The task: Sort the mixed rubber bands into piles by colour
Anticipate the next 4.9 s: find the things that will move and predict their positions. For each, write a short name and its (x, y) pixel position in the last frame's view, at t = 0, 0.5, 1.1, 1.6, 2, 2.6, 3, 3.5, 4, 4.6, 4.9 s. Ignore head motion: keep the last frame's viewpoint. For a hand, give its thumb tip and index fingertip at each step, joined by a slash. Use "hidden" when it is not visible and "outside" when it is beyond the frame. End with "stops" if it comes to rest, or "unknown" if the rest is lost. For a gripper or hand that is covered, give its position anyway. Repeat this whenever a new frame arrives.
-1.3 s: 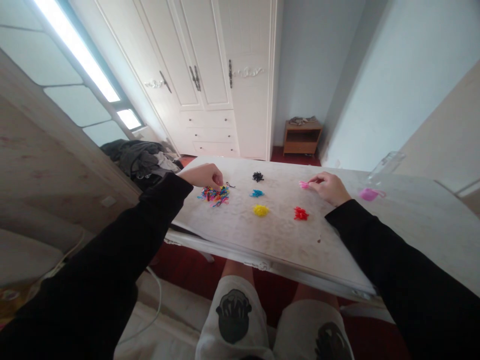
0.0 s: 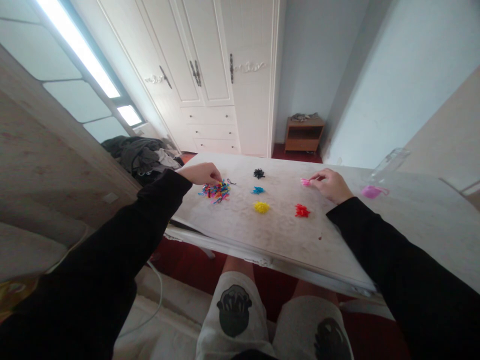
blue rubber band: hidden hidden hidden hidden hidden hidden hidden hidden (225, 175) (288, 174) (293, 180)
yellow rubber band: hidden hidden hidden hidden hidden hidden hidden hidden (223, 174) (287, 172) (293, 179)
left hand: (218, 186)/(218, 186) (218, 185)/(218, 185) (217, 186)/(216, 185) (217, 182)/(217, 184) (225, 183)/(227, 183) (221, 181)/(220, 181) (224, 178)/(223, 179) (214, 183)/(212, 184) (221, 174)/(220, 176) (285, 171)/(284, 173) (290, 176)/(289, 180)
right hand: (308, 181)/(311, 182) (308, 181)/(310, 182) (309, 181)/(310, 183) (309, 181)/(310, 183) (308, 181)/(310, 183) (307, 182)/(308, 183) (307, 182)/(308, 184) (307, 182)/(309, 184) (307, 182)/(308, 184) (300, 178)/(299, 180) (293, 183)/(295, 180)

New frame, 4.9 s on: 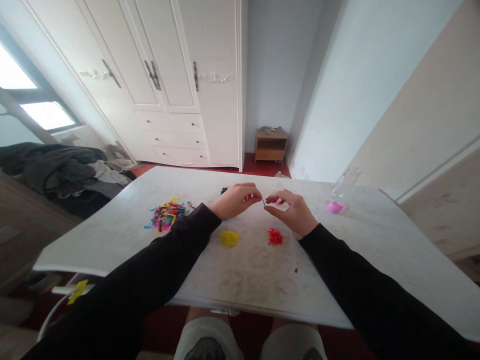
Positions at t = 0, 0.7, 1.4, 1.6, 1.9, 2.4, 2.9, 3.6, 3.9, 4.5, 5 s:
blue rubber band: (264, 203) (263, 203) (264, 204) (263, 207) (265, 208) (264, 208) (263, 209) (262, 212) (247, 199) (222, 212) hidden
yellow rubber band: (264, 202) (263, 204) (264, 205) (263, 208) (265, 209) (261, 210) (262, 210) (262, 212) (261, 211) (256, 217) (236, 233)
left hand: (261, 198)/(260, 202) (259, 202)/(258, 205) (262, 209)/(262, 208) (264, 209)/(261, 209) (265, 211)/(261, 210) (257, 205)/(256, 204) (262, 216)/(259, 213) (260, 214)/(256, 213) (244, 200)/(242, 200) (225, 204)/(227, 207) (231, 200)/(228, 203)
right hand: (265, 207)/(266, 203) (267, 204)/(267, 207) (265, 205)/(265, 207) (263, 208)/(264, 209) (266, 209)/(265, 210) (270, 209)/(268, 211) (267, 211)/(267, 213) (267, 214)/(267, 217) (270, 212)/(269, 215) (263, 218)/(263, 222) (242, 234)/(239, 237)

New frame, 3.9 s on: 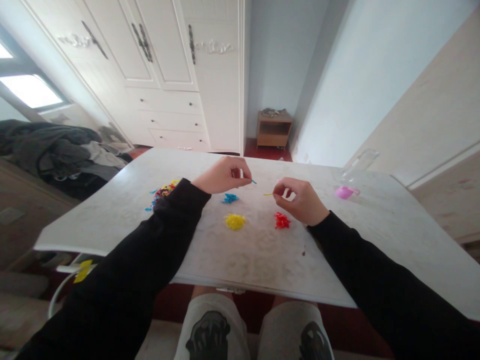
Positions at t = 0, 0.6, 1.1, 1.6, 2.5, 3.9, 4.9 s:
blue rubber band: (254, 182) (227, 196) hidden hidden hidden hidden hidden
yellow rubber band: (269, 194) (264, 200) (242, 217) hidden hidden hidden hidden
black rubber band: hidden hidden hidden hidden hidden (265, 172) (269, 187)
pink rubber band: hidden hidden hidden hidden hidden (265, 172) (271, 187)
left hand: (250, 183)/(248, 183) (230, 187)/(232, 190) (236, 183)/(232, 186) (216, 152)/(216, 157) (189, 190)/(190, 190) (266, 174)/(265, 174) (268, 188)/(269, 188)
right hand: (278, 196)/(277, 198) (270, 202)/(270, 206) (248, 217)/(245, 220) (265, 207)/(260, 207) (270, 203)/(266, 204) (295, 175)/(292, 177) (272, 189)/(270, 189)

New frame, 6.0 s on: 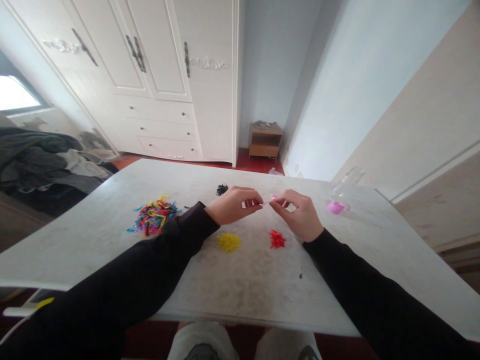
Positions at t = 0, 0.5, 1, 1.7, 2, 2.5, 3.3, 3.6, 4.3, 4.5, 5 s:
black rubber band: (262, 204) (261, 198) (258, 198) (256, 203) (252, 201) (249, 197) (255, 198) (256, 197) (266, 205) (265, 207) (238, 180)
pink rubber band: (266, 203) (265, 204) (264, 206) (262, 207) (263, 204) (288, 191) (278, 199) (277, 200) hidden hidden hidden
left hand: (261, 207)/(261, 207) (261, 206)/(260, 209) (260, 205)/(258, 210) (257, 205)/(255, 210) (254, 201)/(252, 206) (250, 196)/(248, 201) (255, 203)/(254, 198) (253, 200)/(252, 201) (262, 207)/(263, 209) (261, 208)/(263, 211) (236, 180)/(237, 183)
right hand: (270, 202)/(272, 207) (269, 204)/(273, 209) (267, 206)/(271, 212) (267, 207)/(272, 216) (274, 204)/(280, 213) (290, 189)/(290, 196) (278, 198)/(282, 199) (277, 198)/(281, 199) (267, 209)/(266, 206) (268, 208)/(268, 210) (273, 201)/(275, 206)

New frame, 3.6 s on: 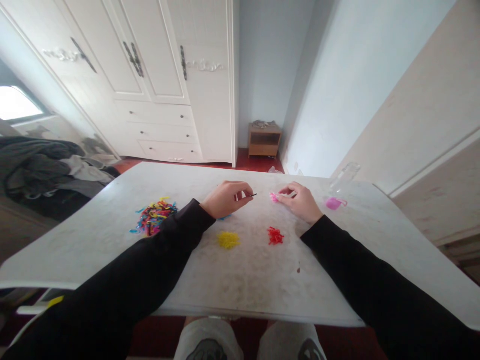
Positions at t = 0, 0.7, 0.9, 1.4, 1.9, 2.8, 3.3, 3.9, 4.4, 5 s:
black rubber band: (253, 195) (263, 202) (262, 204) (236, 179) (224, 185) hidden hidden hidden hidden hidden
left hand: (251, 198)/(250, 199) (260, 204)/(261, 206) (259, 205)/(261, 208) (233, 179)/(235, 182) (221, 185)/(222, 187) (210, 167)/(208, 173) (181, 205)/(178, 206) (176, 213)/(174, 212) (174, 212)/(173, 210) (182, 210)/(183, 211)
right hand: (275, 195)/(279, 196) (265, 206)/(264, 203) (265, 205)/(265, 207) (270, 198)/(273, 203) (270, 202)/(271, 208) stops

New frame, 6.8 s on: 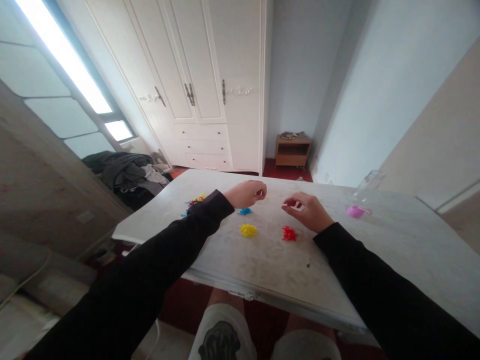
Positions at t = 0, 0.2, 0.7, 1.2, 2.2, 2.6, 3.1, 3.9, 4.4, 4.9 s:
yellow rubber band: (265, 195) (276, 199) (274, 204) (274, 205) (255, 231) (260, 235) (260, 235) (257, 232) hidden hidden
blue rubber band: (264, 195) (275, 198) (273, 203) (272, 205) (258, 195) (249, 207) (247, 211) hidden hidden hidden
left hand: (260, 196)/(263, 199) (272, 199)/(274, 201) (272, 203)/(271, 206) (269, 203)/(269, 207) (258, 194)/(259, 197) (249, 207)/(251, 208) (253, 203)/(252, 206) (253, 196)/(253, 199) (204, 181)/(201, 184) (186, 206)/(186, 206)
right hand: (283, 206)/(285, 207) (280, 207)/(281, 204) (275, 208)/(276, 209) (279, 206)/(279, 211) (258, 232)/(258, 234) (264, 227)/(262, 227) (266, 239)/(267, 245) (273, 240)/(260, 244) (277, 234)/(268, 239) (276, 232)/(269, 238)

